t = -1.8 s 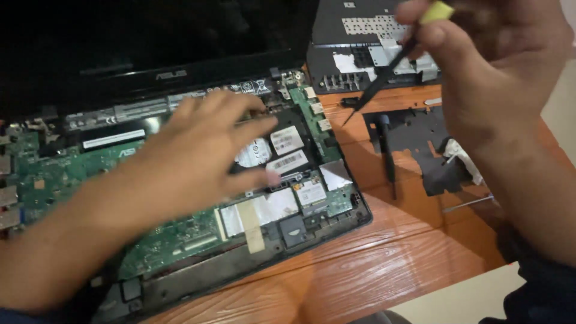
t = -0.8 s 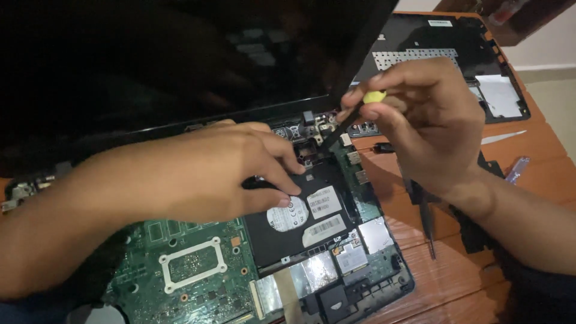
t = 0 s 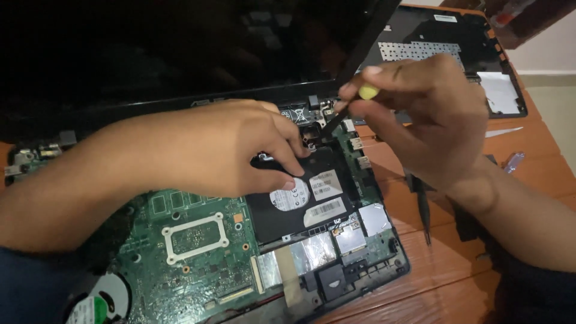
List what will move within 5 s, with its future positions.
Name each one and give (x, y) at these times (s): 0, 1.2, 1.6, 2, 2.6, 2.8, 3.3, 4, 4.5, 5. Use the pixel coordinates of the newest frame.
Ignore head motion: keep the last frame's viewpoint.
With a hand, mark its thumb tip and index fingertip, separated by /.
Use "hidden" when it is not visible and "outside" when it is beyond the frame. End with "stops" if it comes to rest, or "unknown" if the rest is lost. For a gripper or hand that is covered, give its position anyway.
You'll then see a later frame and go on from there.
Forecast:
black screwdriver with yellow cap: (340, 118) (344, 127) (344, 130) (349, 127) (347, 128) (345, 127) (351, 123) (360, 128) (367, 130) (368, 130)
left hand: (290, 186)/(299, 180) (311, 174)/(311, 140) (312, 171)/(314, 129) (312, 172)/(309, 141) (316, 174)/(304, 160) (303, 156)/(305, 161) (286, 146)/(302, 154) (305, 146)/(310, 146) (306, 147)/(313, 143) (309, 149)/(316, 146)
right hand: (356, 106)/(374, 77) (373, 112)/(370, 100) (373, 124)/(379, 102) (368, 117)/(383, 99) (374, 121)/(370, 101) (373, 112)/(371, 97) (374, 112)/(362, 98) (379, 114)/(376, 98) (388, 119)/(376, 107) (397, 119)/(377, 107)

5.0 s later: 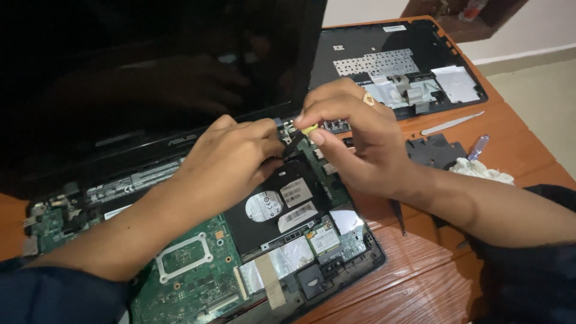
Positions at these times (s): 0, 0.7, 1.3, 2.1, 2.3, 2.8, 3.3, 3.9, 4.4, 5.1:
black screwdriver with yellow cap: (296, 141) (297, 143) (298, 141) (300, 138) (299, 137) (292, 138) (292, 139) (295, 129) (297, 126) (297, 124)
left hand: (276, 165)/(282, 161) (277, 162)/(270, 169) (279, 157)/(270, 167) (278, 160)/(274, 161) (279, 159)/(272, 162) (283, 180)/(271, 159) (283, 184)/(274, 174) stops
right hand: (316, 129)/(300, 122) (311, 132)/(301, 126) (311, 131)/(312, 112) (314, 120)/(312, 110) (311, 122)/(315, 100) (310, 123)/(305, 107) (309, 124)/(301, 111) (316, 104)/(308, 94) (319, 96)/(311, 86) (318, 96)/(309, 84)

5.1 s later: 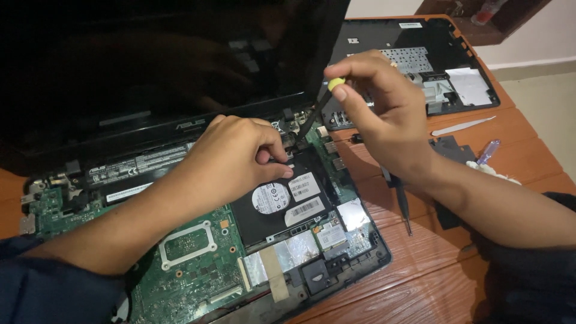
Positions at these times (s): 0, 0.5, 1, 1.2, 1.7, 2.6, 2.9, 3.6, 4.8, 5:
black screwdriver with yellow cap: (314, 115) (309, 129) (310, 130) (310, 130) (312, 128) (311, 127) (311, 128) (310, 132) (315, 131) (315, 137)
left hand: (293, 177)/(281, 169) (290, 176)/(279, 168) (291, 176)/(281, 168) (291, 176)/(281, 170) (285, 164)/(283, 165) (288, 168)/(280, 163) (288, 169)/(281, 167) (285, 163)/(284, 149) (283, 153)/(290, 149) (280, 153)/(285, 157)
right hand: (338, 87)/(330, 74) (327, 113)/(314, 106) (329, 110)/(315, 104) (334, 108)/(315, 97) (338, 110)/(330, 96) (338, 109)/(334, 91) (337, 115)/(335, 97) (335, 116)/(331, 101) (339, 113)/(328, 101) (327, 120)/(329, 111)

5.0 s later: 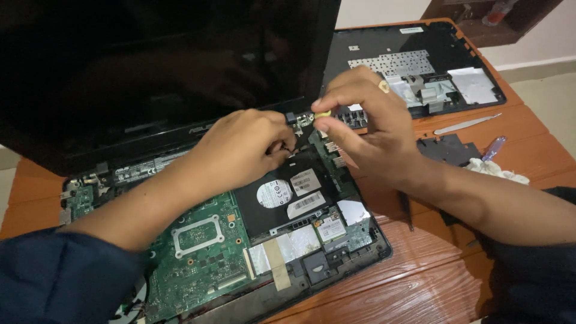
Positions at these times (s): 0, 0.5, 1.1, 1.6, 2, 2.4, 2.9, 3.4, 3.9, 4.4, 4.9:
black screwdriver with yellow cap: (307, 132) (302, 139) (340, 118) (330, 116) (310, 122) (305, 124) (306, 123) (309, 124) (309, 121) (302, 122) (303, 126)
left hand: (282, 152)/(286, 155) (284, 158)/(280, 157) (285, 148)/(281, 154) (267, 179)/(290, 162) (260, 203)/(290, 163) (250, 213)/(291, 166) (266, 199)/(290, 168) (269, 204)/(290, 170) (270, 202)/(286, 176) (270, 200)/(288, 173) (276, 189)/(276, 190)
right hand: (317, 117)/(318, 109) (325, 127)/(314, 137) (372, 92)/(370, 89) (356, 94)/(355, 76) (330, 103)/(325, 90) (327, 104)/(323, 92) (325, 107)/(322, 92) (325, 107)/(329, 92) (325, 104)/(328, 88) (327, 102)/(318, 96) (328, 113)/(322, 91)

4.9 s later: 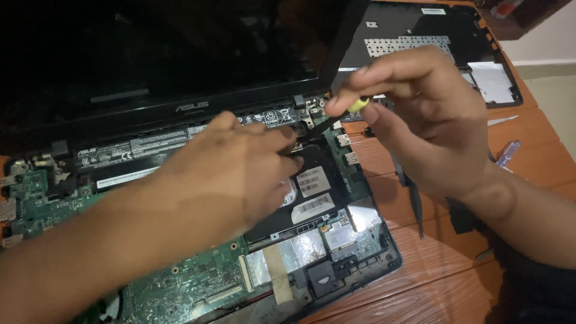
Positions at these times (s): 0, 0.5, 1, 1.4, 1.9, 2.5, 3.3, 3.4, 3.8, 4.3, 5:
black screwdriver with yellow cap: (330, 121) (326, 126) (327, 132) (330, 131) (337, 118) (411, 84) (370, 107) (358, 116) (358, 106) (345, 117) (342, 117)
left hand: (280, 188)/(278, 188) (283, 142)/(297, 141) (293, 136)/(280, 152) (291, 144)/(280, 150) (299, 146)/(282, 147) (301, 134)/(288, 144) (300, 148)/(290, 146) (296, 153)/(294, 147) (298, 162)/(295, 154) (298, 167)/(289, 164) (296, 169)/(295, 141)
right hand: (365, 108)/(362, 79) (368, 106)/(357, 98) (363, 115)/(344, 117) (358, 133)/(342, 112) (352, 106)/(345, 79) (453, 49)/(464, 28) (399, 81)/(400, 63) (394, 81)/(394, 65) (393, 66)/(390, 50) (380, 91)/(377, 73) (377, 95)/(373, 79)

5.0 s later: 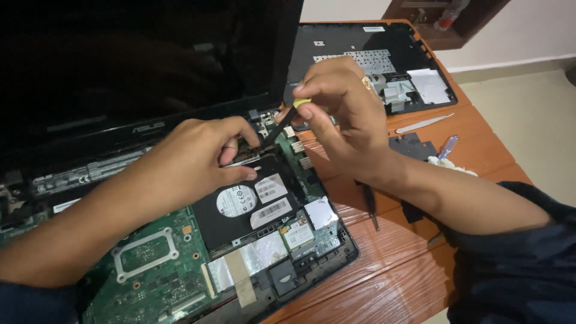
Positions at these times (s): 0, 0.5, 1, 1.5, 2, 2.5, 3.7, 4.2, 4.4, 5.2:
black screwdriver with yellow cap: (280, 127) (278, 128) (270, 134) (267, 137) (268, 136) (265, 138) (267, 143) (271, 146) (275, 141) (305, 121)
left hand: (255, 179)/(253, 153) (255, 179)/(253, 154) (256, 178)/(255, 155) (257, 178)/(256, 153) (259, 177)/(257, 155) (258, 178)/(258, 155) (245, 154)/(248, 159) (250, 157)/(247, 163) (257, 159)/(254, 159) (273, 125)/(277, 127)
right hand: (307, 106)/(301, 92) (305, 103)/(300, 92) (287, 124)/(286, 109) (289, 125)/(278, 118) (292, 127)/(290, 112) (293, 123)/(284, 110) (299, 132)/(281, 120) (298, 139)/(280, 127) (301, 127)/(286, 116) (284, 122)/(278, 114)

